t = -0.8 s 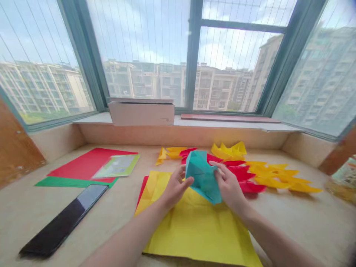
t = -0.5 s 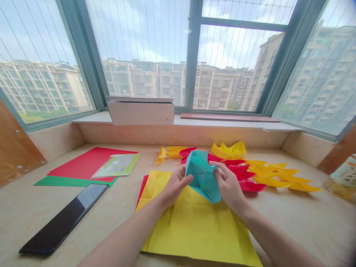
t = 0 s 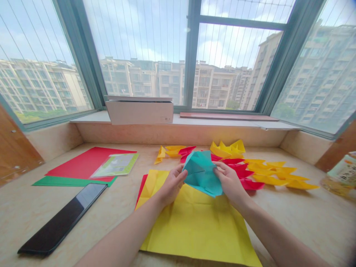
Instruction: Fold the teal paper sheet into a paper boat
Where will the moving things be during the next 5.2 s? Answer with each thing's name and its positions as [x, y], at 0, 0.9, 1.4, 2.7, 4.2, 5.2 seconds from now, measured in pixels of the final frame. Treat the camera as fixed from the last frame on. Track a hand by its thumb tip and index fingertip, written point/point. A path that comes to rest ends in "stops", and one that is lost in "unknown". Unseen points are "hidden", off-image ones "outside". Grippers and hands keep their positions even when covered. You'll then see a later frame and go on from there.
teal paper sheet: [201, 174] [204, 174] [194, 165] [191, 172] [198, 161] [197, 176]
left hand: [189, 171]/[195, 165] [196, 178]/[192, 158] [188, 170]/[179, 156] [172, 160]/[184, 160] [179, 164]/[182, 162] [180, 162]/[179, 157]
right hand: [212, 166]/[207, 164] [219, 168]/[215, 164] [209, 173]/[207, 169] [208, 208]/[203, 214] [217, 164]/[216, 167] [213, 165]/[209, 168]

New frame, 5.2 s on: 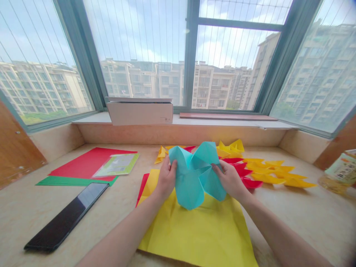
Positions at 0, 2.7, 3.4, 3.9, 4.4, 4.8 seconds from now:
teal paper sheet: [196, 174] [202, 171] [183, 192] [186, 207] [187, 205] [183, 203]
left hand: [179, 161]/[178, 156] [167, 152]/[165, 151] [151, 180]/[143, 155] [162, 200]/[175, 192] [175, 206]/[176, 188] [168, 198]/[168, 188]
right hand: [212, 164]/[208, 167] [230, 159]/[225, 159] [215, 180]/[214, 163] [219, 200]/[215, 189] [204, 192]/[210, 180] [199, 197]/[204, 181]

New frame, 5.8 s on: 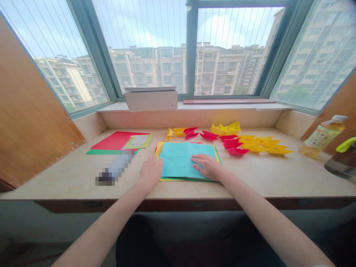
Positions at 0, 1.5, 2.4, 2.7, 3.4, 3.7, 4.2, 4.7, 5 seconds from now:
teal paper sheet: [184, 160] [180, 145] hidden hidden hidden hidden hidden hidden hidden
stack of colored paper sheets: [160, 148] [193, 157] [193, 143] [192, 143] [190, 150] [189, 145] [200, 159] [202, 148] [198, 150]
left hand: [160, 166]/[163, 163] [185, 173]/[187, 157] [179, 154]/[180, 148] [179, 155]/[181, 146] [177, 144]/[179, 143] [173, 140]/[175, 138] [174, 146]/[173, 139] [172, 154]/[167, 129] [175, 148]/[171, 139]
right hand: [194, 166]/[191, 160] [215, 157]/[215, 151] [210, 141]/[208, 135] [208, 137]/[207, 132] [205, 139]/[203, 132] [204, 136]/[202, 135] [212, 143]/[209, 141] [210, 133]/[207, 130] [203, 136]/[198, 123]

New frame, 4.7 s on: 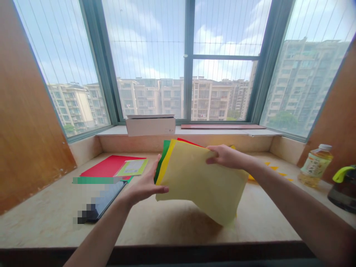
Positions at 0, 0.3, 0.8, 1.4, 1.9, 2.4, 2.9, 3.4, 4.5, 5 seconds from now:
stack of colored paper sheets: [200, 180] [196, 182] [195, 188] [189, 184] [190, 185] [191, 184] [191, 184] [189, 183] [183, 196] [181, 200]
left hand: [169, 186]/[165, 157] [173, 179]/[169, 168] [171, 188]/[171, 178] [167, 182]/[166, 175] [167, 180]/[162, 172] [166, 181]/[167, 179] [168, 182]/[168, 178] [165, 179]/[156, 168] [158, 190]/[153, 178] [197, 190]/[199, 192]
right hand: [208, 163]/[205, 159] [201, 166]/[196, 152] [202, 173]/[198, 164] [214, 168]/[212, 148] [218, 162]/[227, 148] [221, 167]/[232, 167] [223, 171]/[223, 165] [222, 174]/[221, 174] [205, 181]/[203, 174] [203, 184]/[208, 171]

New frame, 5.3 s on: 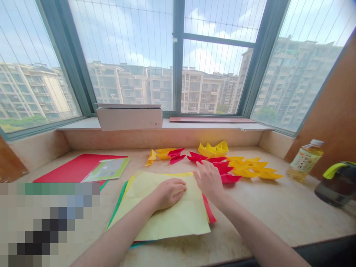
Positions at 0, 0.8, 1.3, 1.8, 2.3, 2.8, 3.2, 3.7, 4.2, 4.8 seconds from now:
yellow paper boat: [207, 151] [190, 145] [173, 160] [171, 167] [173, 174] [171, 171] [168, 169] stops
left hand: [184, 194]/[189, 194] [187, 210]/[189, 187] [174, 175]/[173, 165] [173, 172]/[174, 169] [170, 176]/[173, 170] [171, 177]/[171, 169] [170, 172]/[169, 167] [172, 174]/[171, 168] [174, 175]/[175, 171] [172, 173]/[174, 171]
right hand: [197, 171]/[197, 162] [199, 149]/[197, 148] [183, 176]/[181, 172] [180, 184]/[174, 186] [182, 188]/[180, 184] [186, 186]/[183, 188] [186, 181]/[179, 175] [187, 179]/[181, 174] [188, 173]/[187, 172] [188, 177]/[182, 173]

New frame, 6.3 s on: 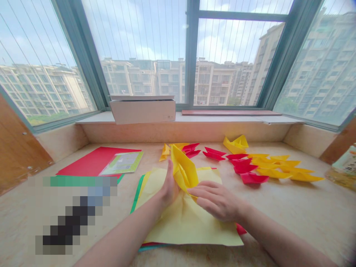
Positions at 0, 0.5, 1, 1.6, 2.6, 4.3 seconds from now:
yellow paper boat: [184, 169] [189, 170] [197, 166] [192, 161] [187, 164] [199, 171]
left hand: [170, 159]/[190, 163] [181, 163]/[196, 167] unknown
right hand: [202, 204]/[196, 208] [192, 191]/[191, 181] [201, 189]/[188, 181] [204, 179]/[195, 174] [202, 185]/[201, 162] [219, 171]/[210, 153]

